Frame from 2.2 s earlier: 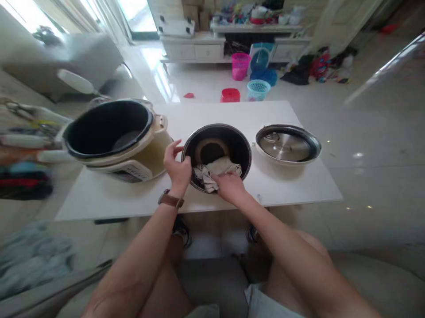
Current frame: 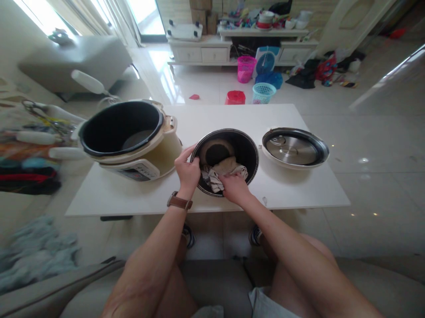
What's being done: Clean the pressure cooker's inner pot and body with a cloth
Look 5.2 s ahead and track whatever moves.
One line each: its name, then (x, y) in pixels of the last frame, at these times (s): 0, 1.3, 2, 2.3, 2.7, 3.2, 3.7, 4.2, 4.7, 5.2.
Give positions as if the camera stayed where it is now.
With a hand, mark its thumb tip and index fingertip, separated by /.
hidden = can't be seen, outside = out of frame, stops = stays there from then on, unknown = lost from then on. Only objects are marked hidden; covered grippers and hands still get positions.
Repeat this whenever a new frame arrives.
beige striped cloth: (225, 172) (225, 172) (225, 172) (225, 170) (224, 157) (219, 173) stops
right hand: (224, 188)/(219, 180) (224, 187)/(219, 181) (224, 188)/(220, 181) (227, 183)/(223, 177) (228, 168)/(223, 155) (222, 183)/(213, 174) (222, 186)/(213, 177) stops

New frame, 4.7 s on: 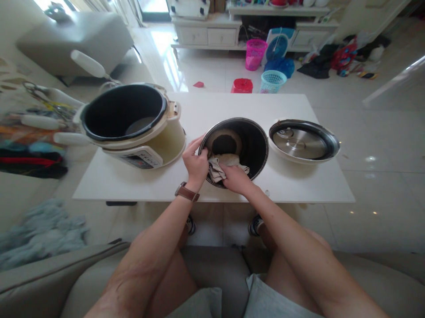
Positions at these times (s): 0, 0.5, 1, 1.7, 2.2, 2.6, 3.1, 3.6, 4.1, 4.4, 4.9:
beige striped cloth: (224, 166) (224, 166) (224, 166) (224, 167) (224, 167) (224, 166) (224, 167) (224, 166) (237, 146) (221, 163) (228, 162)
right hand: (225, 177)/(216, 168) (224, 177)/(216, 169) (224, 177)/(217, 169) (224, 177)/(217, 170) (224, 178)/(217, 169) (224, 179)/(217, 169) (224, 178)/(217, 168) (224, 179)/(216, 169) (237, 157)/(235, 141) (220, 176)/(210, 167) (227, 178)/(219, 167)

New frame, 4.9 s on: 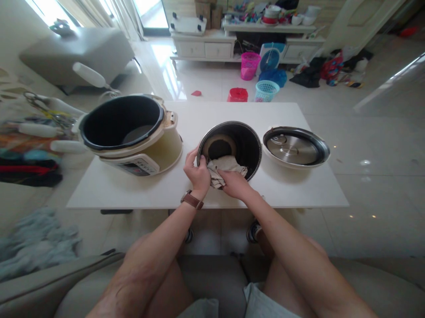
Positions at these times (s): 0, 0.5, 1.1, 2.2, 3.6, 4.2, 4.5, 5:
left hand: (202, 157)/(204, 150) (192, 156)/(197, 145) (198, 157)/(202, 147) (200, 158)/(203, 146) stops

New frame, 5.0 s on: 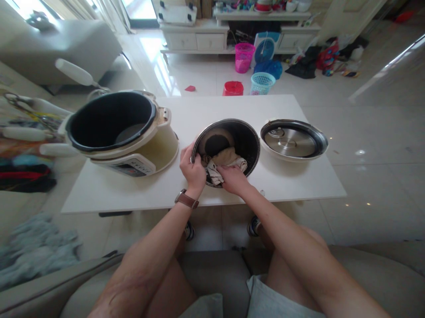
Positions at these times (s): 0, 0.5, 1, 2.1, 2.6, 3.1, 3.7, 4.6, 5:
left hand: (198, 155)/(200, 143) (198, 155)/(200, 143) (203, 156)/(207, 145) (193, 156)/(196, 138) (195, 159)/(192, 148) (189, 151)/(192, 138) (196, 157)/(195, 146) (193, 153)/(199, 136) (194, 153)/(198, 137)
right hand: (223, 181)/(217, 172) (223, 181)/(217, 171) (222, 165)/(217, 154) (225, 177)/(219, 173) (221, 178)/(212, 169) (221, 180)/(211, 172) (228, 175)/(220, 170) stops

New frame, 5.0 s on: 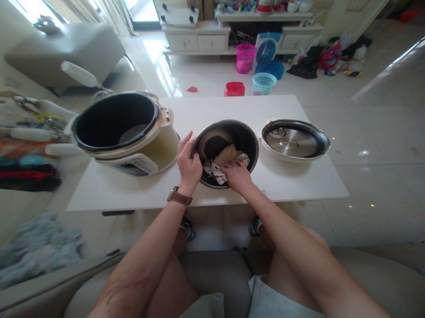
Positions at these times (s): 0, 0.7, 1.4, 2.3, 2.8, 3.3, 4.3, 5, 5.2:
black metal inner pot: (224, 155) (234, 154) (228, 151) (217, 157) (219, 154) (225, 153) stops
beige striped cloth: (227, 162) (229, 153) (221, 163) (216, 170) (222, 165) (226, 163) stops
left hand: (195, 153)/(200, 137) (204, 156)/(209, 143) (199, 154)/(200, 144) (188, 150)/(192, 140) (191, 151)/(193, 144) (196, 152)/(197, 144) stops
right hand: (226, 174)/(220, 172) (233, 159)/(231, 146) (219, 175)/(209, 167) (220, 184)/(209, 177) (224, 179)/(217, 174) (225, 178)/(219, 172) stops

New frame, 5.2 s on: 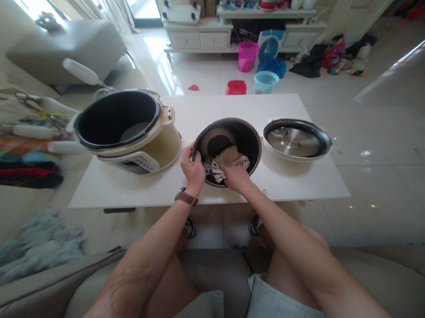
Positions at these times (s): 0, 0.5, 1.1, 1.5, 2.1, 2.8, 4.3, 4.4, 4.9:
beige striped cloth: (227, 162) (235, 145) (222, 162) (226, 163) (224, 163) (229, 161) (232, 162) (232, 163) (227, 165)
left hand: (198, 150)/(199, 143) (204, 151)/(205, 144) (201, 149)/(203, 145) (199, 153)/(196, 144) (193, 149)/(196, 138) (198, 150)/(202, 139) (203, 153)/(207, 140) (203, 153)/(207, 139) (202, 159)/(200, 148)
right hand: (226, 177)/(219, 169) (232, 153)/(234, 137) (226, 170)/(217, 163) (225, 177)/(217, 169) (224, 176)/(215, 171) (227, 175)/(219, 169) (230, 177)/(221, 167) (231, 177)/(221, 167) (227, 176)/(219, 165)

